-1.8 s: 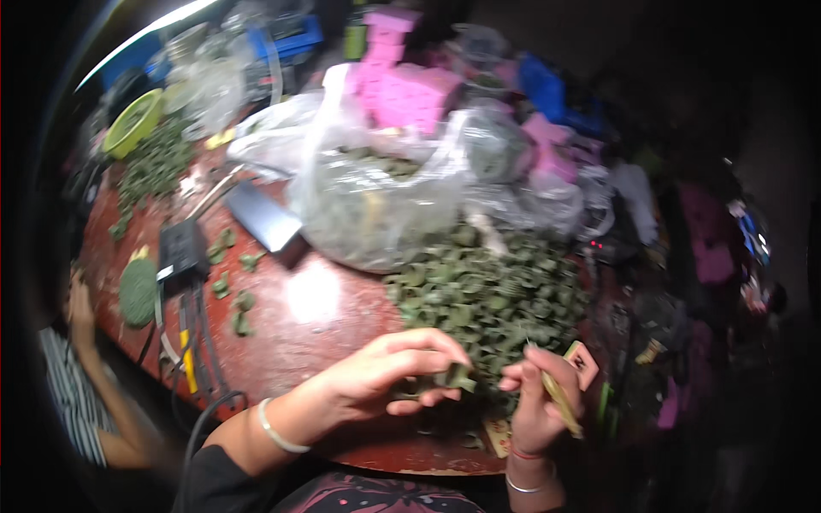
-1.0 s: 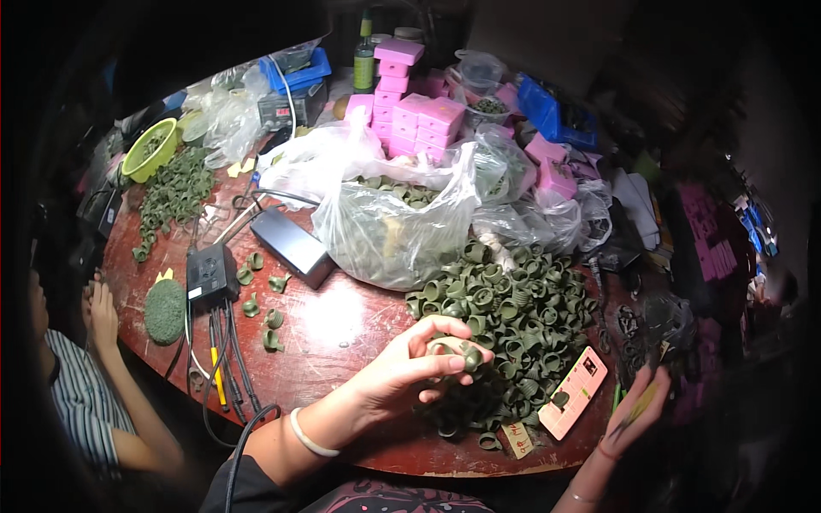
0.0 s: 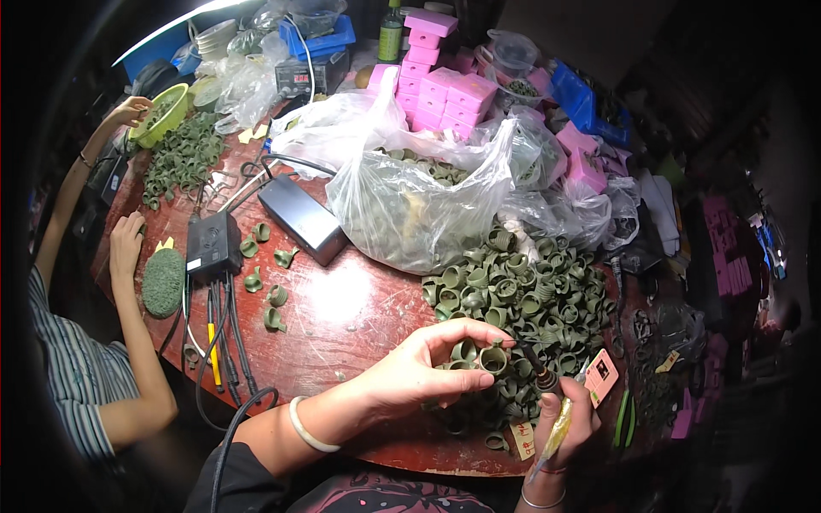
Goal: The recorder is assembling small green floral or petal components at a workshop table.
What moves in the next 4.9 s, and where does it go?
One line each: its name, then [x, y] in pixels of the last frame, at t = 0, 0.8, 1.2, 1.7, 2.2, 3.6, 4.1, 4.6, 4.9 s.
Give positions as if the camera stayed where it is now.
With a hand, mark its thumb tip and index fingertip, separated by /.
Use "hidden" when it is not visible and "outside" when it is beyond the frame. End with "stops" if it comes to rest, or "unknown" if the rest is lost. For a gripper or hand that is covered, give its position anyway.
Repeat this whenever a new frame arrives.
left hand: [487, 387]/[501, 341] [475, 375]/[493, 341] [475, 369]/[493, 339] [476, 367]/[496, 341] [481, 374]/[500, 337] [484, 373]/[482, 329] unknown
right hand: [546, 391]/[562, 381] [539, 396]/[555, 385] [530, 396]/[553, 383] [536, 396]/[557, 385] [547, 394]/[566, 383] [537, 398]/[559, 386] stops

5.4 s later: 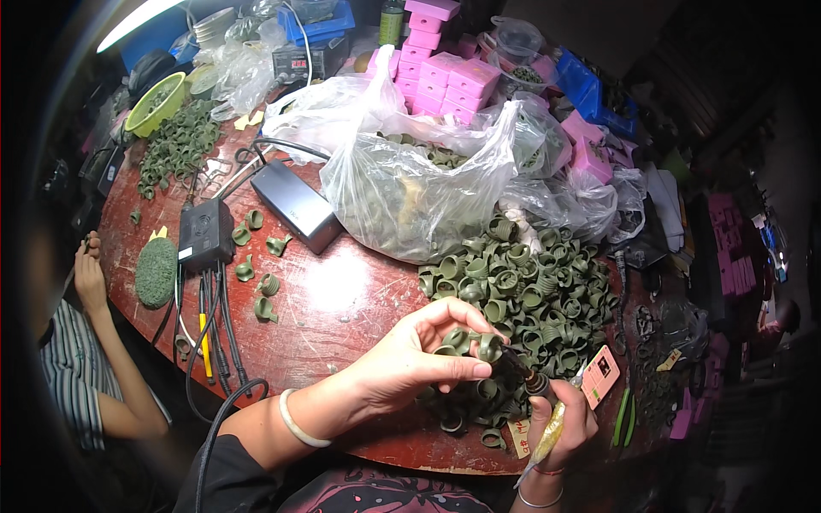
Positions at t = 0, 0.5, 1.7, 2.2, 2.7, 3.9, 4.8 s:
carving knife with yellow wrapped handle: [550, 433] [551, 433] [556, 435] [574, 435] [634, 385] [560, 393] [563, 405]
black soldering iron: [534, 381] [536, 381] [547, 381] [571, 379] [648, 349] [662, 346] [662, 346]
right hand: [528, 394]/[552, 383] [529, 393]/[555, 383] [540, 396]/[562, 385] [567, 387]/[585, 383] [647, 362]/[659, 354] [511, 384]/[522, 366] [510, 387]/[527, 375]

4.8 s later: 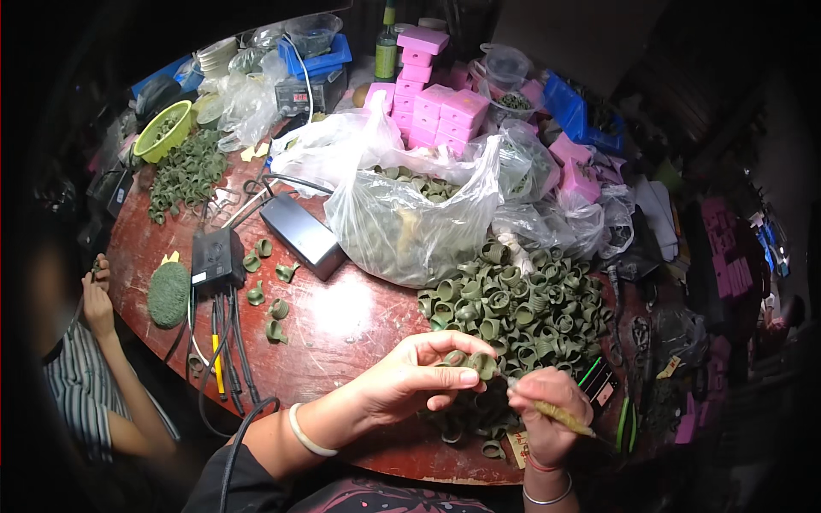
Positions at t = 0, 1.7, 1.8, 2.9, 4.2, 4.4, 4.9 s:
bunch of small green ring-shaped pieces: [471, 364] [458, 350] [456, 349] [467, 358] [468, 363] stops
carving knife with yellow wrapped handle: [555, 413] [557, 448] [553, 444] [561, 405] [562, 400] [554, 401] [546, 407]
left hand: [471, 375]/[488, 351] [449, 364]/[463, 334] [450, 363]/[463, 334] [473, 376]/[481, 343] [478, 387]/[485, 350] [478, 389]/[486, 350] [473, 393]/[481, 359]
right hand: [505, 399]/[519, 386] [511, 402]/[532, 383] [518, 397]/[535, 376] [523, 392]/[533, 376] [521, 393]/[525, 378] [509, 395]/[516, 381] [497, 403]/[506, 385]

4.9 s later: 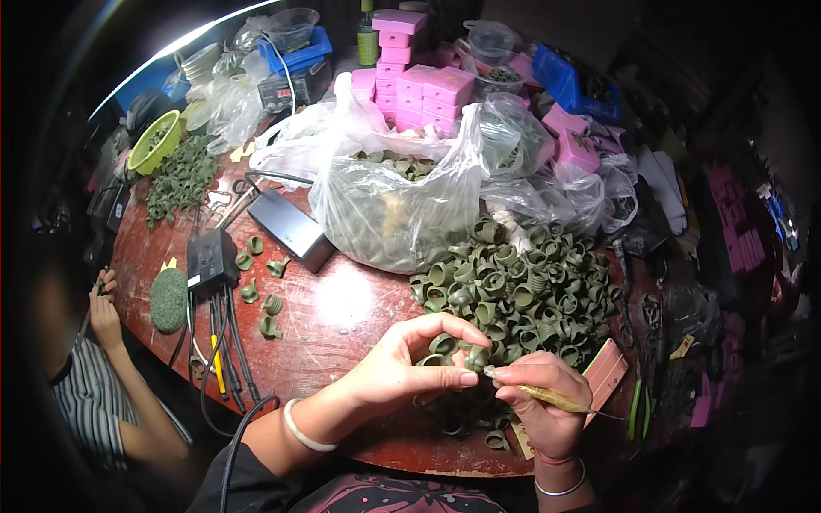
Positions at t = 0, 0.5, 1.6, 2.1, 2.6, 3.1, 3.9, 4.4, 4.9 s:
bunch of small green ring-shaped pieces: [463, 355] [463, 355] [462, 357] [461, 354] [462, 351] [464, 350] [466, 343] [450, 344] [461, 344]
carving knife with yellow wrapped handle: [546, 396] [547, 395] [544, 396] [558, 386] [568, 375] [577, 390] [592, 387] [655, 384] [662, 392]
black soldering iron: [663, 327] [663, 327] [663, 327] [663, 327] [663, 327] [663, 327] [663, 327] [660, 341] [676, 349]
left hand: [469, 383]/[477, 345] [468, 383]/[476, 346] [471, 382]/[480, 342] [473, 379]/[481, 337] [473, 375]/[480, 336] [477, 379]/[480, 344] [470, 359]/[490, 331] [449, 356]/[459, 327] [463, 358]/[471, 328]
right hand: [494, 393]/[503, 373] [494, 391]/[505, 369] [493, 392]/[503, 375] [501, 385]/[511, 367] [529, 370]/[532, 357] [545, 376]/[538, 352] [556, 359]/[563, 346] [653, 359]/[661, 354] [666, 369]/[678, 359]

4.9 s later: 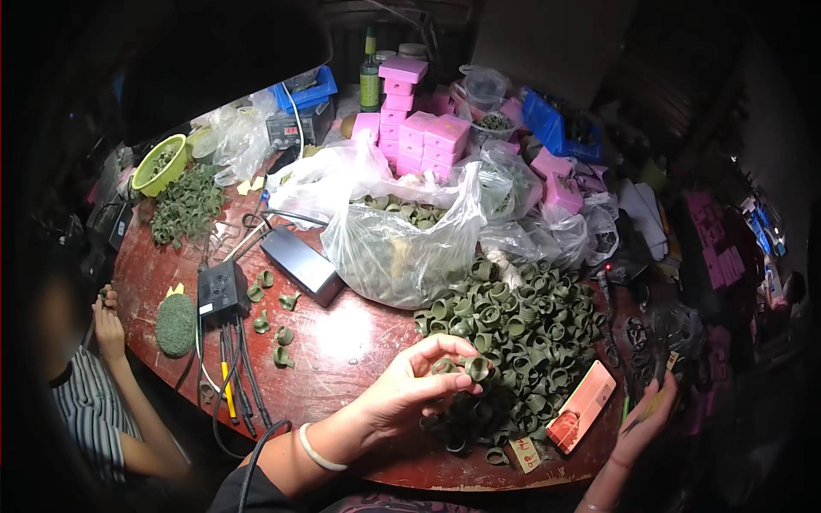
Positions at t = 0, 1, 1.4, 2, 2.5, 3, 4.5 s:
carving knife with yellow wrapped handle: [649, 404] [547, 446] [546, 447] [547, 448] [548, 447] [570, 448] [562, 397]
black soldering iron: [659, 364] [526, 403] [524, 403] [525, 402] [530, 403] [557, 405] [649, 345]
right hand: [652, 383]/[662, 373] [523, 416]/[546, 404] [522, 416]/[545, 403] [522, 417]/[546, 403] [524, 417]/[548, 406] [561, 410]/[585, 401] [529, 392]/[544, 373]

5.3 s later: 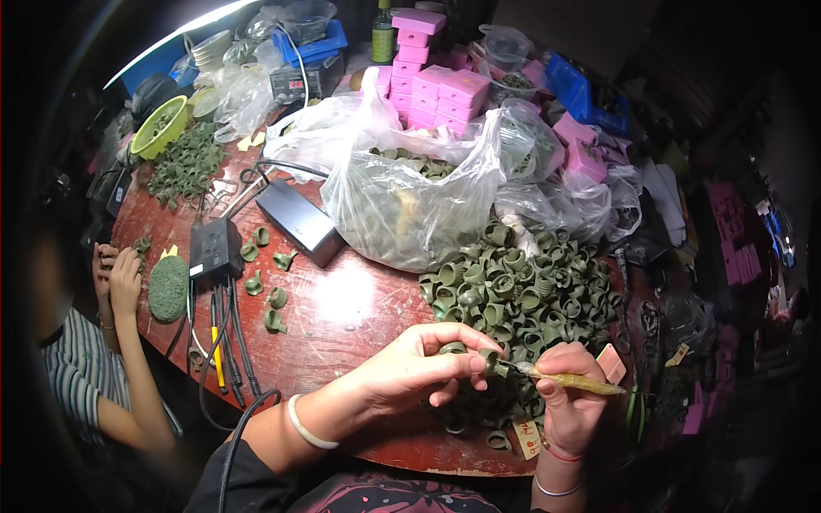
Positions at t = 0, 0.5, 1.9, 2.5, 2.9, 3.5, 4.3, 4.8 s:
bunch of small green ring-shaped pieces: [477, 359] [475, 357] [468, 355] [468, 356] [467, 358] [467, 356] [463, 343] [475, 356]
carving knife with yellow wrapped handle: [573, 381] [563, 385] [552, 382] [550, 390] [551, 386] [550, 380] [575, 375] [560, 385]
left hand: [479, 363]/[496, 348] [479, 361]/[491, 350] [472, 359]/[486, 345] [473, 358]/[485, 342] [471, 360]/[484, 345] [472, 357]/[486, 344] [471, 346]/[482, 328] [480, 374]/[496, 346]
right hand: [539, 383]/[543, 368] [520, 383]/[529, 370] [511, 385]/[520, 367] [501, 389]/[513, 367] [505, 384]/[515, 365] [506, 380]/[515, 361] [534, 376]/[540, 357] [522, 366]/[532, 356]

